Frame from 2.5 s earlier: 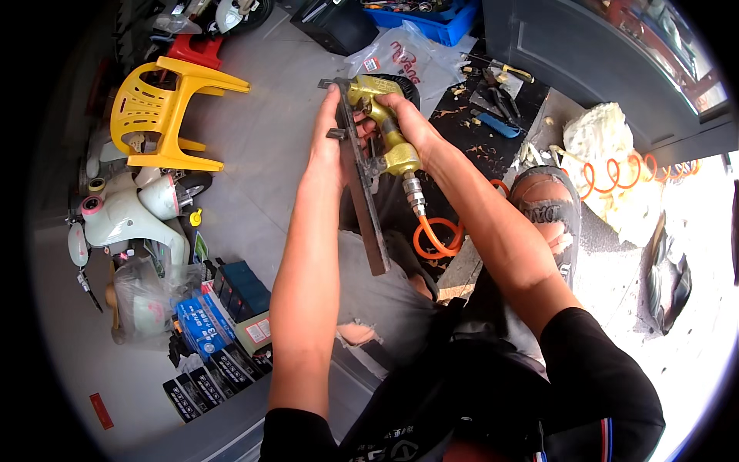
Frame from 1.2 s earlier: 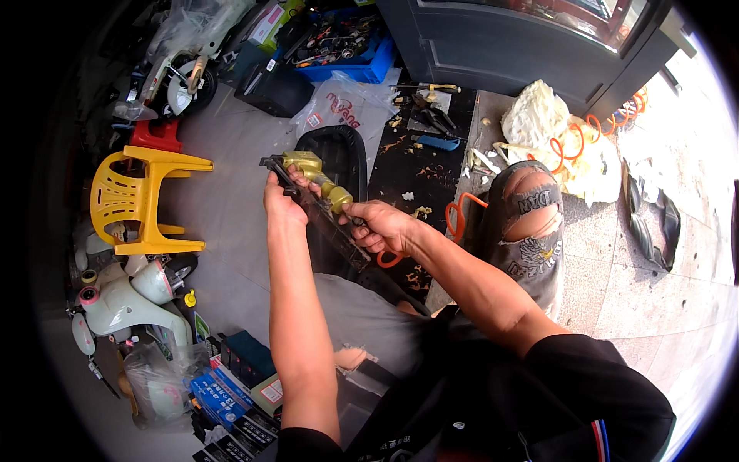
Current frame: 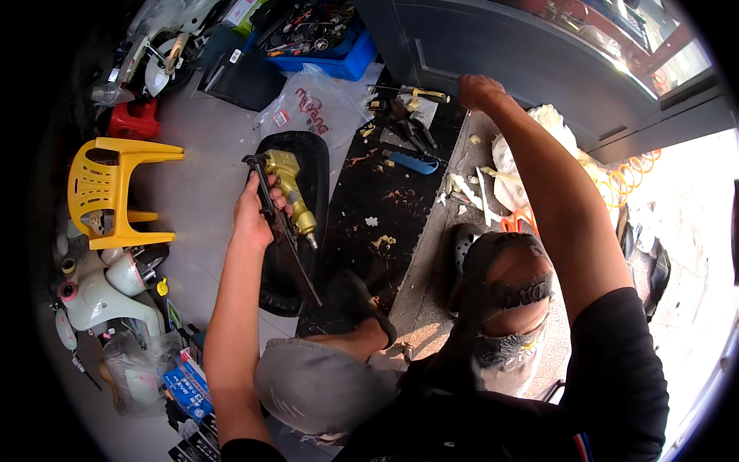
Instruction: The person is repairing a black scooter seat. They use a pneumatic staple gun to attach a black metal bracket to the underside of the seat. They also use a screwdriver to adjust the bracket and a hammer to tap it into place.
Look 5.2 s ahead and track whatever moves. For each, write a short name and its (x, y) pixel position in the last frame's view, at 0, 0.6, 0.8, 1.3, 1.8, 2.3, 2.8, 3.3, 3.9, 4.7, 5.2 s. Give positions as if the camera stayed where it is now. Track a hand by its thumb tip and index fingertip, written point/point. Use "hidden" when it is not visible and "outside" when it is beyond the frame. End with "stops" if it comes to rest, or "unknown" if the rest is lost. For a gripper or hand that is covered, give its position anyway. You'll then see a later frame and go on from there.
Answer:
gold pneumatic staple gun: (284, 199) (361, 210) (370, 207) (370, 191) (365, 217) (364, 224) (366, 209) (364, 208) (354, 217) (363, 218) (363, 214)
yellow and black screwdriver: (416, 92) (426, 92) (412, 99) (309, 186) (313, 182) (317, 171) (322, 182) (312, 195) (317, 181) (323, 161) (332, 173)
black-handled pliers: (411, 126) (411, 126) (411, 126) (411, 126) (411, 126) (411, 126) (411, 126) (407, 108) (301, 200) (284, 203) (284, 209)
left hand: (253, 171)/(272, 180) (359, 193)/(369, 202) (367, 186)/(378, 193) (373, 183)/(360, 176) (369, 181)/(363, 165) (358, 182)/(358, 176) (356, 179)/(358, 174) (351, 183)/(357, 179) (351, 184)/(347, 166) (357, 182)/(349, 172) (357, 179)/(356, 174)
right hand: (469, 98)/(465, 92) (438, 97)/(446, 84) (432, 72)/(438, 61) (304, 188)/(290, 149) (301, 187)/(295, 151) (291, 211)/(283, 180) (387, 97)/(398, 76) (407, 125)/(419, 110) (369, 208)/(295, 190) (344, 201)/(291, 193) (336, 213)/(284, 207)

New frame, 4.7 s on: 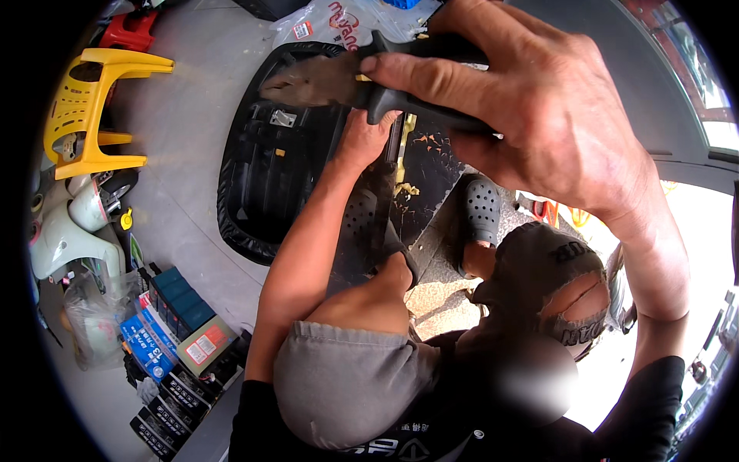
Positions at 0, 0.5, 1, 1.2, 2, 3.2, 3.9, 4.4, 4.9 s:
gold pneumatic staple gun: (397, 156) (398, 151) (398, 155) (398, 156) (399, 149) (388, 136) (388, 136) (396, 144) (391, 153)
yellow and black screwdriver: (363, 76) (368, 91) (364, 99) (365, 102) (354, 87) (359, 105) (469, 113) (458, 72) (458, 72)
black-handled pliers: (375, 81) (382, 94) (373, 97) (397, 104) (552, 71) hidden (521, 129) stops
left hand: (399, 111)/(391, 97) (401, 107)/(398, 102) (400, 112)/(392, 104) (402, 113)/(394, 102) (397, 106)/(398, 104) (436, 107)/(452, 116) (473, 176)/(455, 184) (394, 201)/(386, 181) (400, 197)/(385, 177)
right hand: (457, 115)/(387, 70) (440, 128)/(367, 90) (434, 128)/(367, 91) (434, 128)/(371, 89) (530, 83)/(511, 31) (448, 132)/(449, 139) (462, 107)/(455, 99) (409, 148)/(400, 91) (379, 164)/(384, 103)

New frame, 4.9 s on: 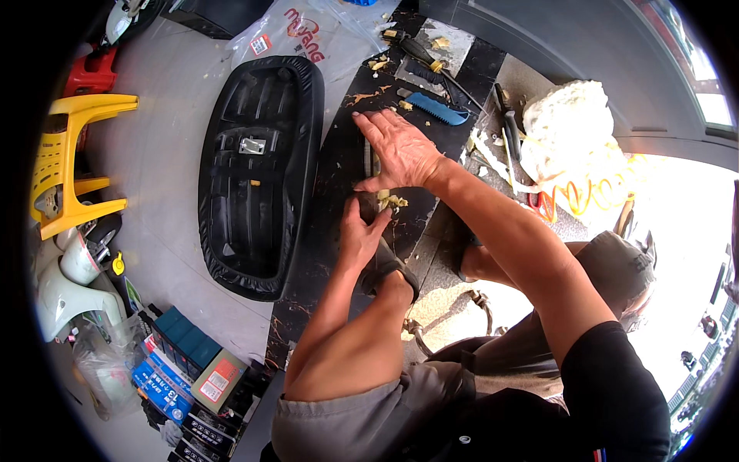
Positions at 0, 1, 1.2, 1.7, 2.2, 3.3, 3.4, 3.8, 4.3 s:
gold pneumatic staple gun: (374, 167) (356, 150) (358, 142) (338, 137) (270, 152) (256, 173) (253, 158) (292, 138) (216, 120)
left hand: (389, 211)/(371, 191) (294, 131)/(346, 150) (301, 138)/(352, 145) (223, 118)/(320, 126) (191, 167)/(245, 150) (148, 178)/(234, 229) (181, 165)/(247, 214) (256, 163)/(291, 113) (177, 172)/(194, 154)
right hand: (363, 182)/(360, 114) (327, 71)/(329, 58) (313, 31)/(319, 16) unknown

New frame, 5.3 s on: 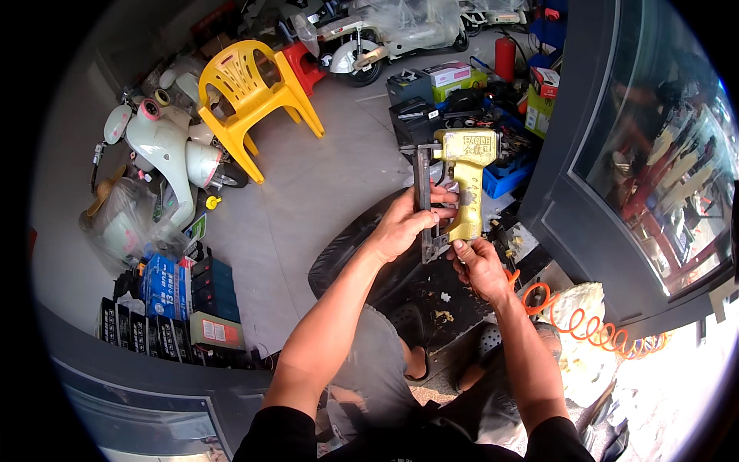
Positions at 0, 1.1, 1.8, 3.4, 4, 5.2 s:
gold pneumatic staple gun: (455, 185) (446, 259) (454, 256) (461, 222) (468, 228) (484, 227)
orange coiled air hose: (583, 326) (576, 289) (579, 291) (595, 289) (602, 285) (596, 278)
left hand: (431, 219)/(442, 191) (445, 260)/(444, 258) (448, 223)/(445, 250) (446, 238)/(445, 236) (454, 220)/(455, 237) (474, 253)/(469, 241)
right hand: (456, 239)/(451, 255) (460, 211)/(470, 209) (470, 193)/(477, 198) (470, 197)/(487, 192) (476, 197)/(495, 187) (492, 197)/(495, 191)

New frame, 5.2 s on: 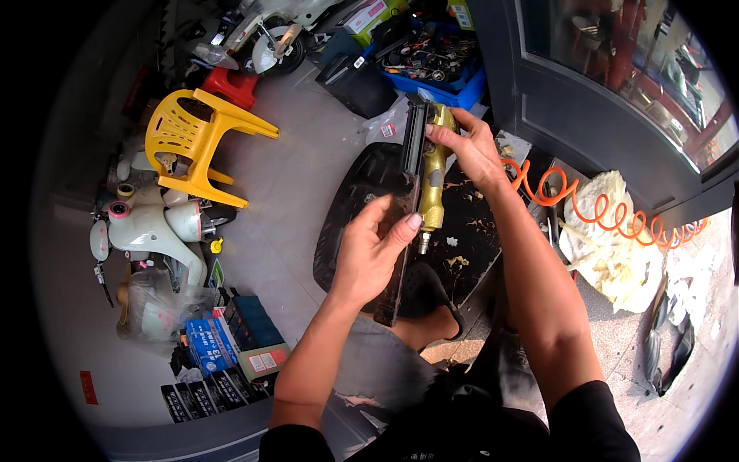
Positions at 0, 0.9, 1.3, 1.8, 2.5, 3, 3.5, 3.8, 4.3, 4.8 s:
gold pneumatic staple gun: (427, 171) (416, 199) (433, 194) (511, 199) (500, 174) (458, 200) (482, 208) (511, 205) (510, 202) (480, 207)
orange coiled air hose: (591, 206) (583, 212) (588, 218) (584, 162) (569, 237) (599, 229) (613, 233) (617, 244) (562, 232) (593, 243)
left hand: (415, 217)/(412, 199) (399, 183)/(388, 156) (438, 208)/(410, 175) (493, 208)/(490, 188) (497, 205)/(480, 180) (467, 206)/(439, 159) (487, 221)/(459, 186) (503, 215)/(496, 194) (491, 213)/(491, 191) (478, 240)/(467, 221)
right hand: (423, 130)/(433, 118) (406, 162)/(415, 144) (424, 159)/(438, 139) (486, 171)/(500, 139) (497, 166)/(502, 154) (459, 162)/(454, 154) (474, 172)/(484, 158) (498, 177)/(515, 146) (487, 169)/(499, 135) (483, 205)/(478, 191)

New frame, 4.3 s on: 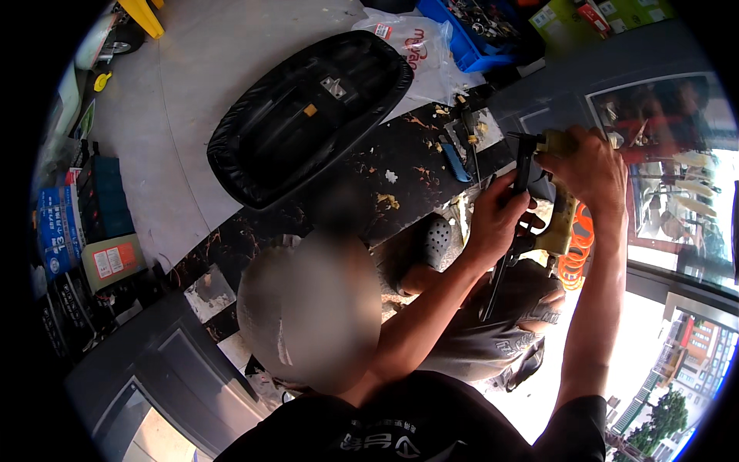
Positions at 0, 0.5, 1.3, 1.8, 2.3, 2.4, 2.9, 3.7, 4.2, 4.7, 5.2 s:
gold pneumatic staple gun: (545, 196) (502, 176) (471, 209) (457, 211) (422, 191) (414, 184) (410, 225) (409, 239) (391, 247) (491, 128) (521, 55)
orange coiled air hose: (576, 248) (559, 260) (557, 262) (560, 265) (550, 265) (549, 265) (563, 268) (563, 271) (560, 270) (588, 286) (587, 281)
left hand: (530, 195)/(527, 173) (504, 210)/(499, 185) (518, 230)/(492, 130) (503, 182)/(485, 120) (456, 108)/(453, 116) (447, 99)/(445, 108) (468, 146)/(457, 144) (464, 181)/(452, 168) (453, 177)/(436, 178) (522, 7)/(511, 23) (530, 85)/(478, 79)
right hand: (548, 158)/(569, 142) (498, 173)/(489, 155) (481, 169)/(466, 154) (477, 172)/(455, 165) (458, 168)/(450, 155) (446, 179)/(465, 152) (424, 228)/(439, 194) (419, 243)/(448, 204) (395, 256)/(415, 217) (536, 152)/(495, 137) (490, 124)/(515, 105)

